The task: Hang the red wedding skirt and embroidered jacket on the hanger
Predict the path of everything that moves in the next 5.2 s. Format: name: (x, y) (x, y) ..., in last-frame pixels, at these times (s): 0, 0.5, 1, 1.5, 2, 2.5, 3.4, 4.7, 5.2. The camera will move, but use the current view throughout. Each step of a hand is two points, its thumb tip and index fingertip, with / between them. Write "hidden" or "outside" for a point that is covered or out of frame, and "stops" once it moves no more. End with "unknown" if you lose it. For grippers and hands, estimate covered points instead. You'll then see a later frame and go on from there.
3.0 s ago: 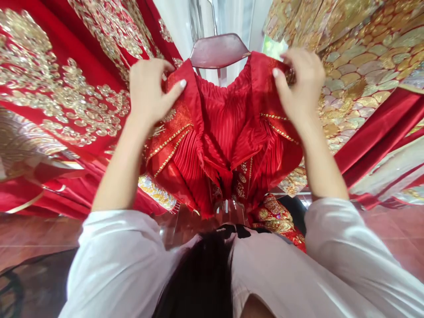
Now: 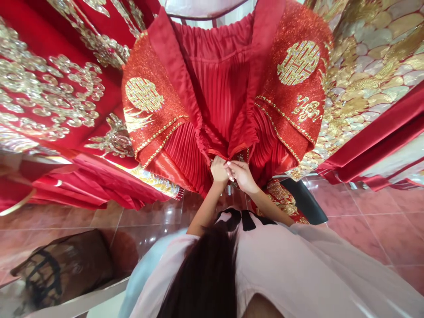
red pleated wedding skirt: (225, 115) (226, 116) (227, 115) (225, 118) (223, 119) (223, 121) (222, 126) (222, 124) (227, 131)
right hand: (227, 163)/(225, 170) (223, 144)/(220, 153) (221, 159)/(226, 169) (238, 154)/(236, 154) (233, 147)/(234, 154) (223, 163)/(225, 166) (221, 168)/(224, 173) (232, 165)/(231, 171) (315, 86)/(326, 87)

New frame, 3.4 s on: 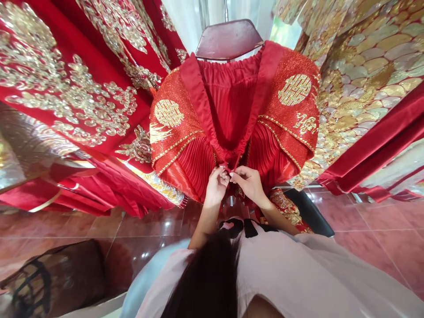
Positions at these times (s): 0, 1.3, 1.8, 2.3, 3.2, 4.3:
red pleated wedding skirt: (231, 137) (231, 135) (238, 142) (234, 145) (234, 140) (239, 141)
left hand: (222, 168)/(216, 170) (240, 164)/(236, 177) (143, 103)/(140, 116) (232, 127)/(223, 118) (232, 120)/(231, 113) (194, 67)/(195, 75)
right hand: (230, 174)/(232, 179) (240, 171)/(239, 177) (309, 107)/(317, 108) (249, 114)/(249, 107) unknown

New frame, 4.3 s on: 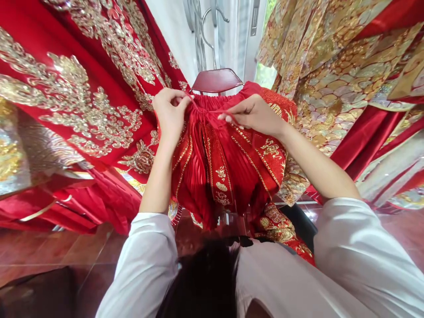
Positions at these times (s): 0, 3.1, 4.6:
red pleated wedding skirt: (229, 155) (221, 146) (243, 136)
left hand: (192, 98)/(193, 103) (193, 90)/(175, 106) (278, 219)/(269, 221)
right hand: (224, 117)/(223, 122) (260, 81)/(269, 96) (279, 211)/(272, 209)

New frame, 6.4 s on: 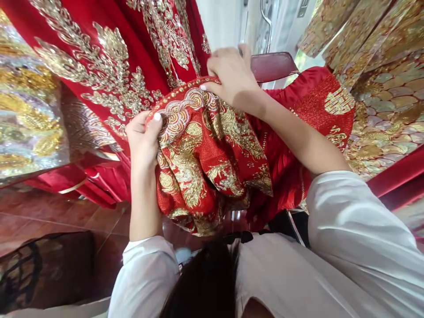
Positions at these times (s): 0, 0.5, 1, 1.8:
red and gold embroidered jacket: (209, 159) (223, 156) (224, 150) (233, 146)
left hand: (162, 116)/(165, 120) (205, 82)/(200, 96) (238, 90)/(226, 90) (256, 83)/(258, 78)
right hand: (203, 90)/(216, 86) (229, 100)/(236, 111) (247, 114)/(252, 128) (307, 56)/(308, 63)

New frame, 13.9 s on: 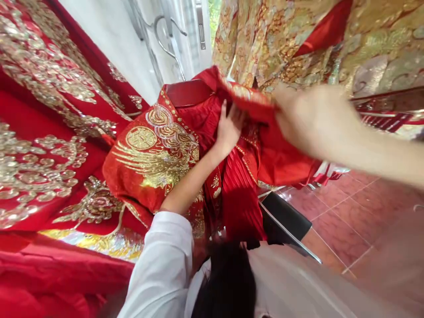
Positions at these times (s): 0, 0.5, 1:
red and gold embroidered jacket: (192, 146) (199, 159) (200, 154)
right hand: (284, 115)/(270, 116) (209, 99)/(212, 95) (225, 97)/(231, 101)

